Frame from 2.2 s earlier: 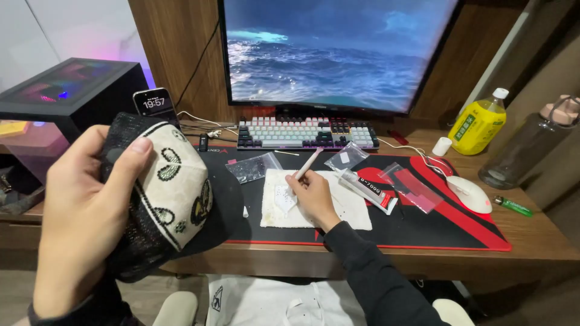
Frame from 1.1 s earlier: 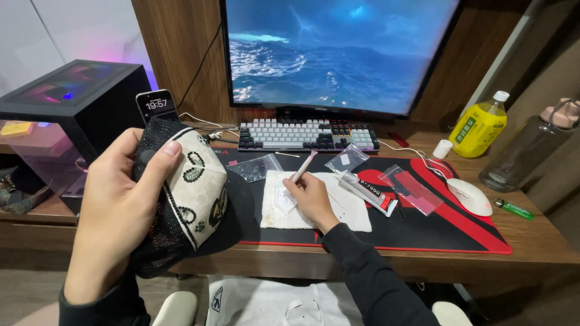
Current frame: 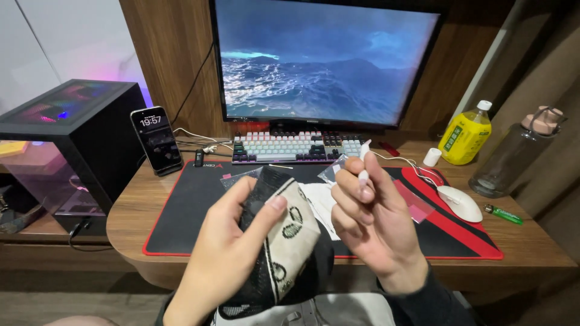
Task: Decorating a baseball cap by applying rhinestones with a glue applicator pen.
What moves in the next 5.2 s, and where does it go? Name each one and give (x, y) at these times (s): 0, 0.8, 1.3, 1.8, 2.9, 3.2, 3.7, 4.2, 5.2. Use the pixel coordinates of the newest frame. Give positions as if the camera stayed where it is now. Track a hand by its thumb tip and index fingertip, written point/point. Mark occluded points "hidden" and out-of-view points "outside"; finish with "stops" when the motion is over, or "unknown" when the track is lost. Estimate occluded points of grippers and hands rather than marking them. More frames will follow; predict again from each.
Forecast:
black and cream baseball cap: (283, 241) (292, 250) (296, 250) (294, 249) (293, 248) (293, 248) (291, 248) (290, 247) (286, 259)
white rhinestone pen with pink end: (364, 165) (394, 180) (382, 190) (380, 191) (379, 191) (381, 190) (378, 191) (376, 191) (362, 152)
left hand: (281, 199)/(279, 208) (290, 215)/(294, 212) (293, 221)/(290, 226) (292, 222)/(287, 230) (292, 221)/(295, 222) (292, 222)/(293, 223) (291, 220)/(290, 224) (290, 220)/(293, 220) (290, 209)/(302, 211)
right hand: (371, 157)/(361, 173) (383, 188)/(366, 203) (354, 203)/(345, 215) (345, 203)/(337, 219) (339, 207)/(338, 217) (342, 205)/(339, 218) (340, 207)/(336, 216) (337, 205)/(334, 217) (344, 150)/(341, 166)

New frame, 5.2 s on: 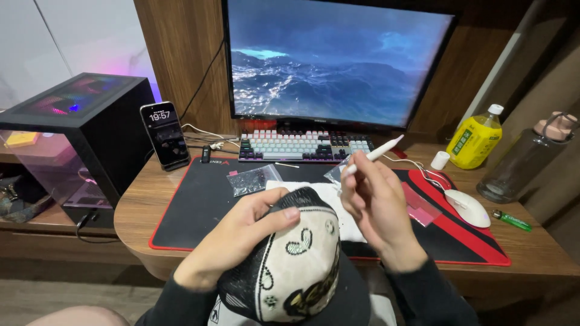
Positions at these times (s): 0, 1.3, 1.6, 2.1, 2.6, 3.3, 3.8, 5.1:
black and cream baseball cap: (295, 261) (279, 302) (289, 308) (287, 306) (231, 255) (197, 208) (199, 207) (210, 207)
white rhinestone pen with pink end: (373, 155) (316, 171) (310, 176) (312, 178) (307, 179) (299, 181) (300, 181) (308, 181)
left hand: (300, 211)/(311, 213) (306, 265)/(310, 269) (321, 287)/(323, 294) (306, 272)/(298, 281) (197, 200)/(198, 187) (158, 168)/(174, 170) (159, 168)/(175, 170) (184, 165)/(190, 170)
right hand: (355, 153)/(351, 169) (294, 173)/(299, 174) (292, 184)/(294, 189) (295, 185)/(297, 189) (290, 186)/(293, 190) (281, 190)/(283, 194) (282, 190)/(284, 194) (292, 190)/(293, 194)

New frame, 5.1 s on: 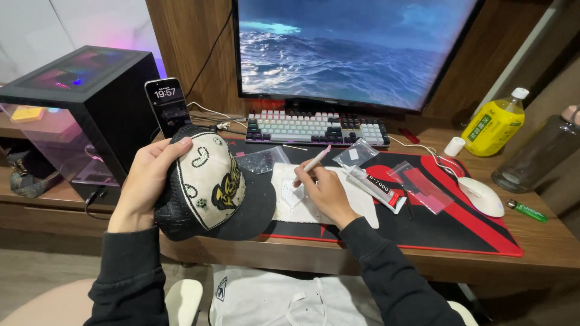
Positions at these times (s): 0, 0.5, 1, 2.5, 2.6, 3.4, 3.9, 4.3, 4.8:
black and cream baseball cap: (212, 187) (212, 186) (218, 189) (312, 241) stops
white rhinestone pen with pink end: (314, 163) (318, 160) (333, 155) (461, 244) (461, 249) (461, 245) (464, 234) (464, 243) (465, 249)
left hand: (186, 143)/(192, 148) (187, 143)/(193, 148) (205, 146)/(211, 153) (321, 206)/(301, 237) (322, 206)/(296, 238) (323, 208)/(296, 239) (322, 205)/(310, 233) (323, 206)/(305, 237) (324, 208)/(314, 235)
right hand: (296, 171)/(298, 176) (302, 166)/(300, 174) (327, 148)/(315, 160) (390, 227)/(380, 222) (389, 230)/(379, 222) (391, 221)/(377, 222) (390, 212)/(380, 222) (388, 216)/(376, 223) (384, 218)/(374, 223)

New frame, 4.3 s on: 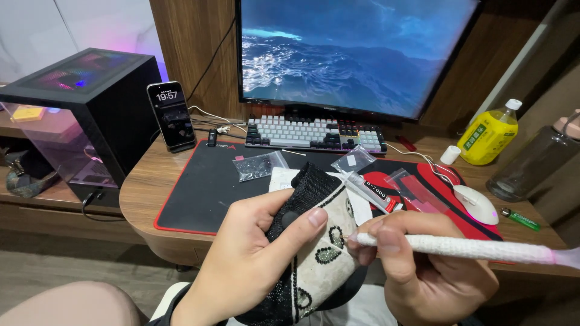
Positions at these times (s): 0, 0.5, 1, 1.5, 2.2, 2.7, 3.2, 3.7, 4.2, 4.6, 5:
black and cream baseball cap: (313, 245) (313, 246) (314, 248) (313, 247) (313, 246) (314, 247) (312, 250) (280, 251) (206, 205) (199, 198) (198, 198)
white rhinestone pen with pink end: (460, 248) (461, 254) (460, 255) (457, 236) (458, 263) (458, 266) (462, 248) (425, 157) (325, 171) (314, 172) (317, 170)
left hand: (324, 211)/(306, 240) (325, 213)/(315, 239) (325, 214)/(307, 242) (325, 212)/(311, 239) (325, 212)/(311, 237) (324, 212)/(307, 240) (322, 209)/(308, 233) (285, 205)/(289, 215) (181, 163)/(198, 163) (174, 156)/(188, 159) (174, 156)/(189, 158)
right hand: (387, 221)/(376, 228) (383, 223)/(374, 228) (384, 229)/(375, 233) (384, 218)/(371, 227) (379, 230)/(367, 244) (385, 232)/(377, 231) (391, 224)/(384, 229) (395, 152)/(384, 162) (303, 175)/(301, 178) (297, 181)/(297, 186) (301, 178)/(301, 185)

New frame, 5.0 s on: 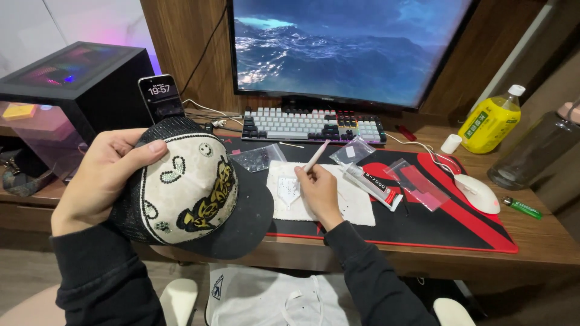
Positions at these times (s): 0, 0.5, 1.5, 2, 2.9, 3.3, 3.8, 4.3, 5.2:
black and cream baseball cap: (190, 190) (185, 187) (184, 187) (186, 188) (184, 191) (184, 193) (183, 192) (184, 191) (313, 230)
white rhinestone pen with pink end: (314, 159) (310, 168) (305, 177) (302, 179) (311, 160) (307, 161) (307, 161) (312, 160) (449, 154)
left hand: (164, 147)/(180, 149) (156, 146)/(171, 149) (152, 145)/(169, 146) (155, 145)/(171, 150) (151, 148)/(169, 150) (153, 150)/(169, 152) (151, 149)/(167, 152) (153, 148)/(171, 149) (324, 187)/(324, 202)
right hand: (297, 168)/(298, 176) (302, 166)/(298, 166) (292, 207)/(293, 174) (294, 209)/(293, 177) (295, 169)/(294, 175) (293, 171)/(292, 178) (293, 171)/(291, 178) (296, 169)/(294, 175) (416, 168)/(408, 179)

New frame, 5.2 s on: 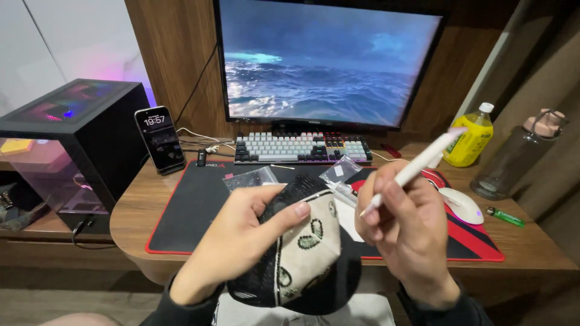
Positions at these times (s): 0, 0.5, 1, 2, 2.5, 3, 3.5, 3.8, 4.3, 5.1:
white rhinestone pen with pink end: (412, 170) (442, 213) (442, 227) (441, 229) (430, 204) (426, 207) (419, 207) (416, 206) (412, 198) (415, 206)
left hand: (307, 205)/(308, 219) (317, 221)/(305, 243) (316, 219)/(297, 244) (317, 220)/(290, 248) (316, 220)/(294, 249) (316, 217)/(302, 243) (314, 215)/(290, 244) (313, 213)/(293, 242) (313, 210)/(294, 238) (313, 211)/(301, 236)
right hand: (385, 184)/(381, 195) (365, 226)/(363, 229) (356, 237)/(356, 238) (353, 234)/(354, 239) (360, 224)/(358, 235) (351, 226)/(353, 229) (348, 223)/(349, 228) (344, 221)/(346, 228) (347, 214)/(346, 224) (343, 219)/(345, 228)

